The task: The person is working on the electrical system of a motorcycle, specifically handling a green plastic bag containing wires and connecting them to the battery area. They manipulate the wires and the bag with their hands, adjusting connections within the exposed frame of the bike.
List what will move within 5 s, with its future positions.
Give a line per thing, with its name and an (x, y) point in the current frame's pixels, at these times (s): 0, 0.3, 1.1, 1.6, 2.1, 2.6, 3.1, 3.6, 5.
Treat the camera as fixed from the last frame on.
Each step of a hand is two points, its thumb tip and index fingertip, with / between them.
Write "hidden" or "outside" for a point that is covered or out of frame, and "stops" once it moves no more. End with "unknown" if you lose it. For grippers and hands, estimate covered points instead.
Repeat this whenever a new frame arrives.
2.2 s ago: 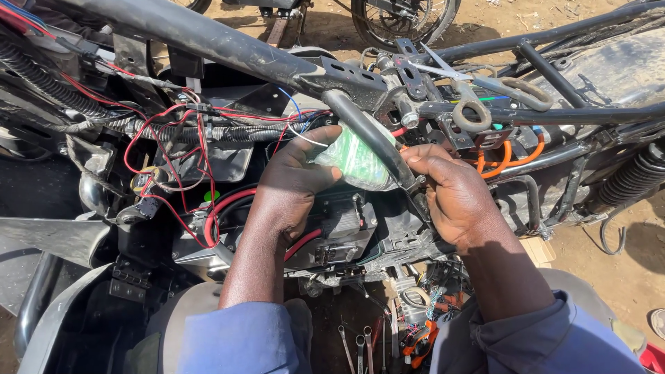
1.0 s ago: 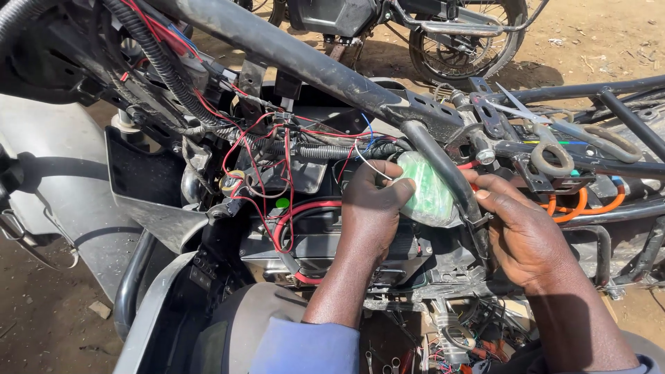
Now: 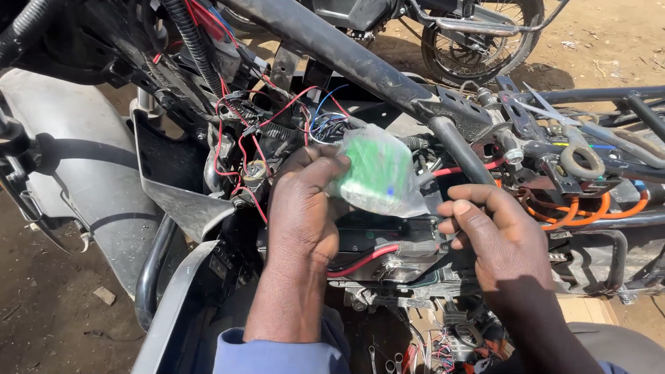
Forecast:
green module wrapped in a plastic bag with wires: (377, 172) (407, 163) (380, 200) (434, 182) (403, 215) (408, 167) (405, 161) (413, 160) (416, 154)
left hand: (344, 163)/(336, 158) (384, 155)/(377, 155) (362, 179)/(354, 175) (383, 211)/(410, 158) (427, 194)/(432, 171) (410, 212)/(408, 208) (388, 205)/(384, 197) (391, 172)/(387, 146) (389, 155)/(384, 144)
right hand: (462, 205)/(450, 197) (462, 191)/(440, 214) (415, 202)/(390, 202) (485, 179)/(449, 167) (445, 204)/(421, 207) (452, 173)/(429, 161) (445, 167)/(435, 155) (447, 164)/(430, 158) (441, 185)/(430, 167)

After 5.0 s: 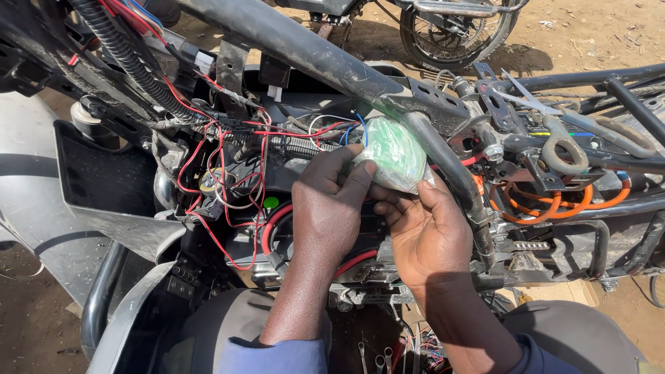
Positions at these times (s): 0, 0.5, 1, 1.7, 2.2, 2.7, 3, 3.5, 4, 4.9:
green module wrapped in a plastic bag with wires: (392, 154) (391, 149) (396, 147) (394, 163) (380, 192) (384, 176) (365, 194) (385, 159) (386, 155) (388, 150)
left hand: (362, 157)/(357, 144) (362, 154)/(356, 146) (375, 158)/(370, 153) (371, 192)/(355, 200) (305, 279)/(300, 279) (372, 217)/(385, 189) (405, 178)/(415, 159) (423, 197)/(424, 190) (411, 209)/(403, 211) (381, 237)/(381, 220)
right hand: (420, 185)/(408, 165) (413, 180)/(405, 159) (416, 179)/(409, 153) (429, 194)/(418, 175) (417, 217)/(402, 205) (426, 203)/(395, 177) (415, 216)/(386, 198) (428, 184)/(406, 162) (422, 178)/(412, 153) (423, 171)/(409, 152)

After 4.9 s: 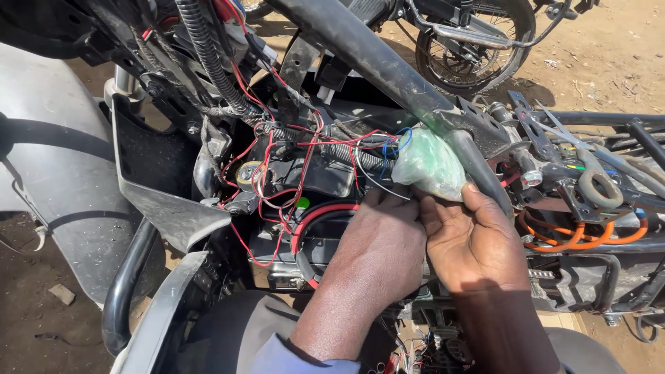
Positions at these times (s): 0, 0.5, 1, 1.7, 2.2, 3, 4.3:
left hand: (417, 247)/(417, 230) (374, 160)/(380, 124) (375, 178)/(382, 166) (402, 170)/(407, 150) (397, 166)/(401, 150) (401, 161)/(401, 144) (383, 182)/(390, 166)
right hand: (464, 187)/(448, 167) (462, 190)/(453, 172) (463, 187)/(449, 168) (461, 188)/(440, 176) (459, 184)/(438, 167) (446, 180)/(442, 177) (450, 186)/(444, 170)

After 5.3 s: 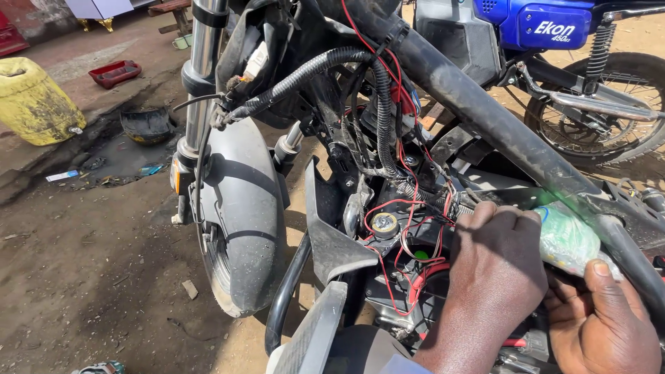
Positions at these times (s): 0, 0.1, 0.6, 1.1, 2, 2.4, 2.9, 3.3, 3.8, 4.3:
left hand: (527, 253)/(529, 246) (524, 250)/(523, 242) (522, 250)/(520, 244) (526, 251)/(528, 243) (526, 249)/(525, 241) (530, 249)/(528, 242) (530, 255)/(528, 246) (487, 222)/(484, 216) (516, 233)/(513, 223) (514, 220)/(512, 199)

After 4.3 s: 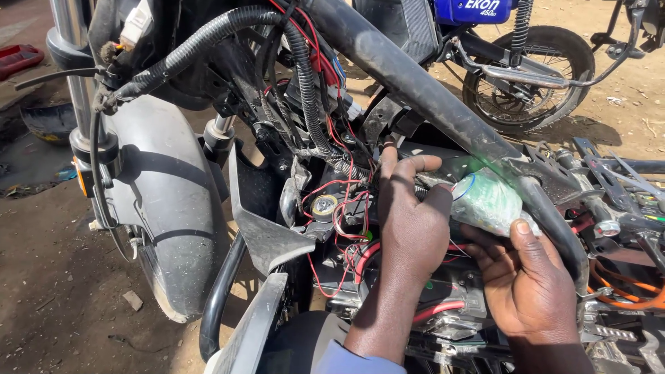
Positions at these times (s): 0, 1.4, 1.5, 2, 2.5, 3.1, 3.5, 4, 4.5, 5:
green module wrapped in a plastic bag with wires: (486, 202) (488, 198) (490, 198) (493, 198) (495, 197) (492, 197) (491, 198) (502, 198) (507, 197) (518, 203)
left hand: (442, 188)/(440, 166) (453, 202)/(459, 180) (450, 202)/(461, 185) (465, 205)/(469, 192) (465, 201)/(465, 190) (466, 203)/(475, 183) (468, 208)/(476, 184) (493, 236)/(516, 195) (502, 215)/(508, 198) (491, 214)/(513, 197)
right hand: (518, 225)/(502, 203) (515, 221)/(502, 204) (515, 221)/(503, 204) (512, 222)/(508, 214) (517, 218)/(502, 208) (506, 219)/(498, 202) (507, 221)/(481, 220) (514, 220)/(488, 221) (512, 230)/(495, 195) (500, 249)/(505, 227)

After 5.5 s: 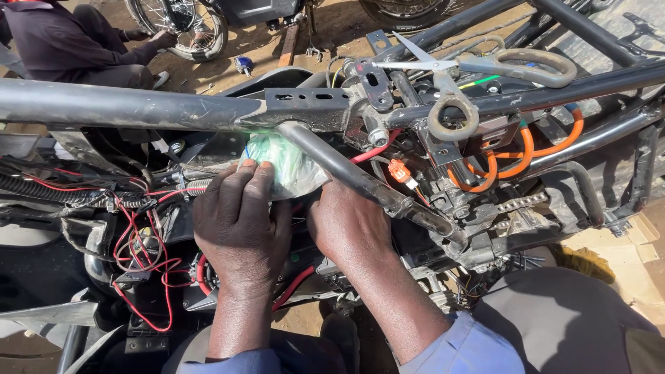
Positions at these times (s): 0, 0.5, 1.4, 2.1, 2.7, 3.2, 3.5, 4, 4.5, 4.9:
green module wrapped in a plastic bag with wires: (286, 164) (274, 163) (265, 171) (215, 179) (190, 185) (182, 190) (195, 192) (242, 186) (259, 176) (272, 169)
left hand: (270, 187)/(269, 167) (267, 182)/(257, 164) (264, 189)/(248, 176) (214, 212)/(189, 191) (199, 217)/(171, 197) (194, 220)/(171, 204) (204, 220)/(181, 209) (243, 199)/(240, 202) (263, 193)/(262, 190) (272, 183)/(273, 179)
right hand: (329, 203)/(329, 198) (314, 191)/(321, 201) (319, 197)/(314, 143) (318, 210)/(297, 148) (285, 193)/(321, 172) (261, 159)/(272, 170) (282, 167)/(292, 172) (325, 167)/(330, 166) (354, 181)/(360, 187) (350, 187)/(353, 191)

